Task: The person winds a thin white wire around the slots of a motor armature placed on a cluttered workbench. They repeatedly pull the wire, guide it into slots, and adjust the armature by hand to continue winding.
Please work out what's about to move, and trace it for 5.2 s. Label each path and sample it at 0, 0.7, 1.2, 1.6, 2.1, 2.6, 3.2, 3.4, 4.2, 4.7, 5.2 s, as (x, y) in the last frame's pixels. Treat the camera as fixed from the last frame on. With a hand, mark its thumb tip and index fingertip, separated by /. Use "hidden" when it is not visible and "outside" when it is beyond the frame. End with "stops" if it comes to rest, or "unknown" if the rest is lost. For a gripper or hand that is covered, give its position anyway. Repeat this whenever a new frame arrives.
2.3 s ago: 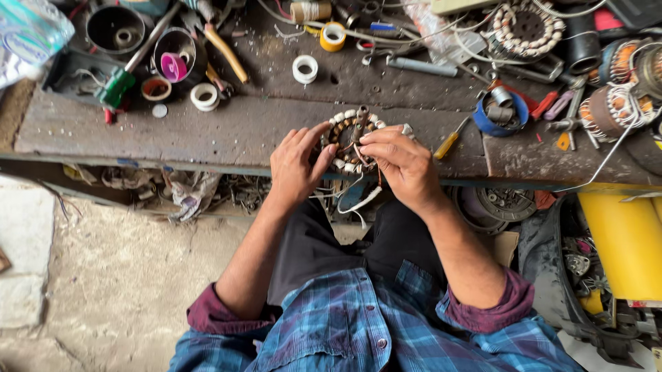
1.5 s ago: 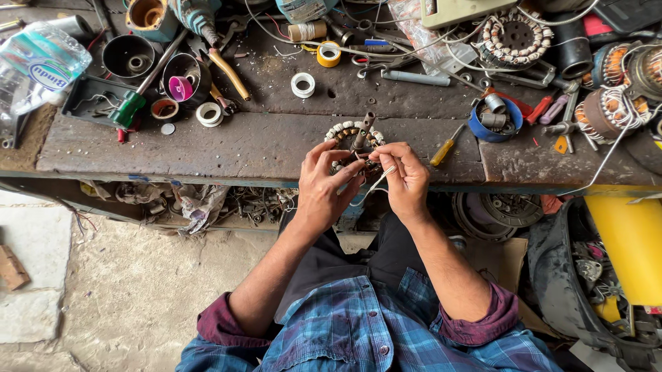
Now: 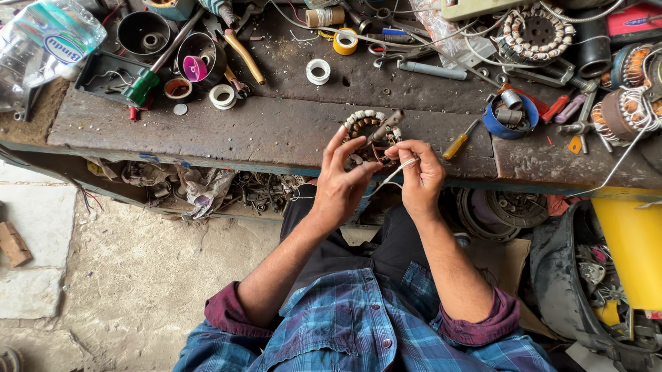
thin white wire: (391, 178) (381, 177) (367, 190) (363, 199) (390, 194) (390, 198) (390, 202) (390, 199) (341, 198) (345, 197) (354, 195)
left hand: (366, 174)/(379, 167) (366, 177)/(366, 170) (365, 177)/(360, 166) (363, 177)/(361, 163) (364, 176)/(359, 165) (364, 175)/(358, 163) (365, 175)/(359, 162) (364, 176)/(359, 162) (362, 173)/(358, 159) (360, 175)/(360, 161) (359, 179)/(359, 166)
right hand: (402, 149)/(397, 146) (390, 157)/(386, 150) (382, 156)/(378, 151) (369, 164)/(363, 161) (378, 153)/(376, 150) (385, 154)/(382, 148) (381, 158)/(378, 152) (380, 154)/(379, 149) (382, 181)/(390, 178) (375, 176)/(363, 182) (378, 178)/(370, 177)

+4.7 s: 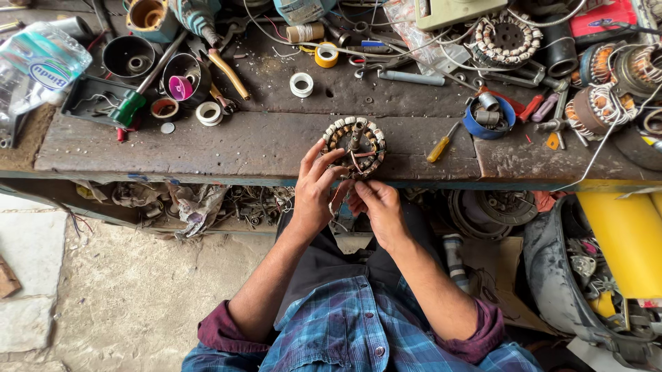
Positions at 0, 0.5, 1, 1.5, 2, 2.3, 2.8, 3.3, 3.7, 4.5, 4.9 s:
round motor armature with shaft: (355, 147) (353, 148) (348, 146) (339, 134) (358, 127) (362, 141) (357, 151) (356, 149) (358, 146) (376, 141) (376, 141)
thin white wire: (333, 205) (341, 202) (337, 203) (316, 194) (327, 187) (331, 188) (337, 191) (338, 194) (340, 191) (402, 179) (373, 177)
left hand: (346, 182)/(344, 169) (345, 186)/(344, 174) (339, 184)/(336, 174) (331, 170)/(328, 154) (349, 164)/(341, 145) (349, 164)/(349, 150) (352, 165)/(348, 160) (350, 162)/(346, 156) (346, 151)/(342, 147) (313, 154)/(329, 132) (308, 145)/(312, 139)
right hand: (361, 183)/(350, 189) (365, 184)/(357, 184) (362, 180)/(353, 184) (352, 182)/(345, 187) (364, 183)/(353, 191) (372, 197)/(362, 207) (366, 193)/(355, 199) (357, 183)/(347, 187) (368, 190)/(356, 192) (474, 227)/(461, 228) (406, 239)/(399, 245)

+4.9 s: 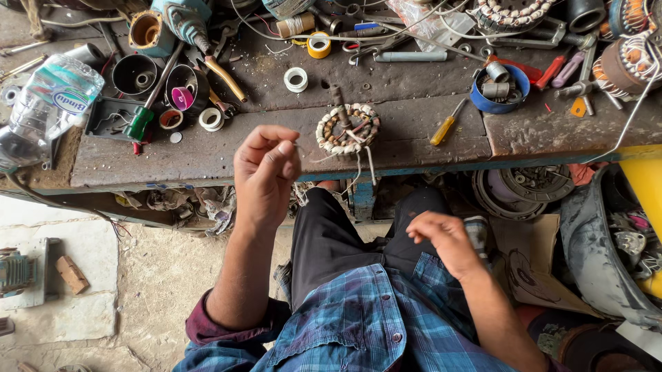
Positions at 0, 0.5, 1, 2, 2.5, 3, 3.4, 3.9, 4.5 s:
thin white wire: (370, 165) (396, 173) (439, 197) (387, 168) (441, 194) (412, 214) (391, 178) (421, 192) (435, 206)
left hand: (287, 142)/(291, 135) (271, 128)/(268, 118) (253, 127)/(250, 106) (281, 149)/(290, 106) (253, 134)/(262, 99) (144, 182)/(235, 100) (180, 184)/(255, 84) (299, 87)/(319, 48) (357, 115)/(361, 93)
right hand: (419, 225)/(412, 232) (477, 251)/(473, 264) (565, 271)/(555, 278) (413, 189)/(408, 195) (536, 244)/(538, 249) (487, 225)/(495, 220) (402, 205)/(397, 213) (479, 222)/(472, 236) (521, 247)/(520, 257)

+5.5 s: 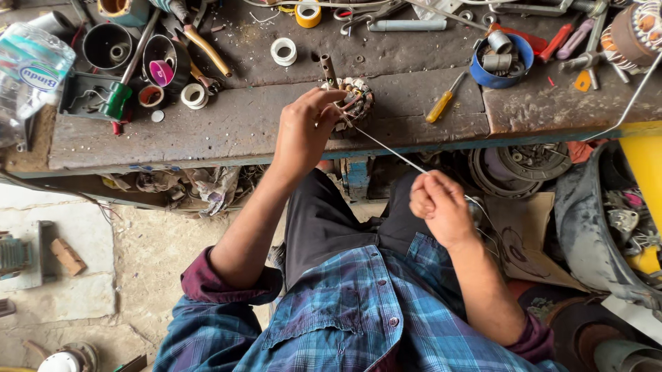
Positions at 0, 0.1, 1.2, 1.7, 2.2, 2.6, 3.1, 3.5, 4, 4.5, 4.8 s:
thin white wire: (394, 152) (396, 154) (413, 159) (421, 161) (419, 162) (434, 171) (402, 191) (402, 191) (373, 187) (379, 220) (377, 213)
left hand: (334, 112)/(342, 95) (340, 108)/(345, 98) (345, 129)/(347, 118) (347, 135)/(349, 116) (348, 137)/(348, 125) (348, 140)/(347, 129) (346, 137)/(353, 122) (349, 141)/(366, 126) (342, 153)/(331, 136) (365, 217)/(359, 211) (348, 196)/(339, 178)
right hand: (431, 179)/(418, 192) (439, 180)/(425, 192) (474, 187)/(464, 196) (489, 189)/(478, 198) (486, 191)/(476, 200) (525, 206)/(514, 212) (485, 237)/(493, 257) (478, 227)/(483, 250) (393, 215)/(388, 213) (395, 221)/(393, 220) (411, 219)/(409, 219)

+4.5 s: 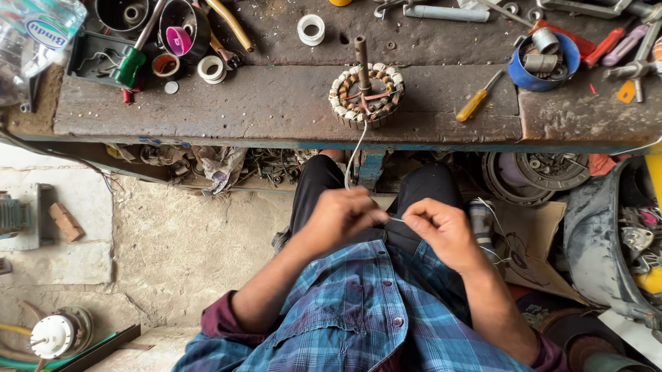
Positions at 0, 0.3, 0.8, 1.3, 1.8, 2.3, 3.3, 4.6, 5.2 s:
thin white wire: (394, 219) (394, 211) (378, 192) (381, 209) (364, 193) (351, 198) (358, 198) (321, 165) (324, 194)
left hand: (381, 215)/(374, 208) (366, 192)/(359, 172) (287, 159)/(289, 164) (379, 221)/(375, 190) (264, 164)/(268, 162) (361, 229)/(355, 192) (356, 220)/(343, 184) (378, 222)/(379, 214) (392, 192)/(397, 190)
right hand: (410, 221)/(407, 219) (427, 220)/(423, 219) (453, 231)/(451, 232) (424, 224)/(431, 230) (455, 224)/(456, 233) (406, 216)/(405, 220) (418, 215)/(418, 212) (385, 201)/(380, 188) (395, 186)/(405, 178)

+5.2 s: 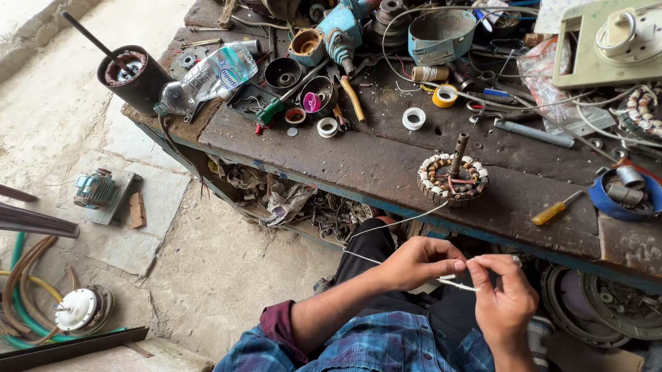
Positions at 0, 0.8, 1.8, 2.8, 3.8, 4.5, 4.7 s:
thin white wire: (398, 248) (432, 274) (429, 270) (450, 225) (440, 209) (420, 212) (412, 211)
left hand: (463, 267)/(467, 267) (457, 244)/(460, 252) (410, 355)/(428, 343) (444, 195)/(435, 153) (443, 202)/(440, 162) (443, 201)/(438, 168) (444, 201)/(439, 170)
right hand: (468, 262)/(480, 257) (488, 247)/(495, 240) (513, 244)/(515, 243) (479, 179)/(480, 176) (460, 181)/(462, 176) (467, 204)/(475, 191) (453, 220)/(455, 218)

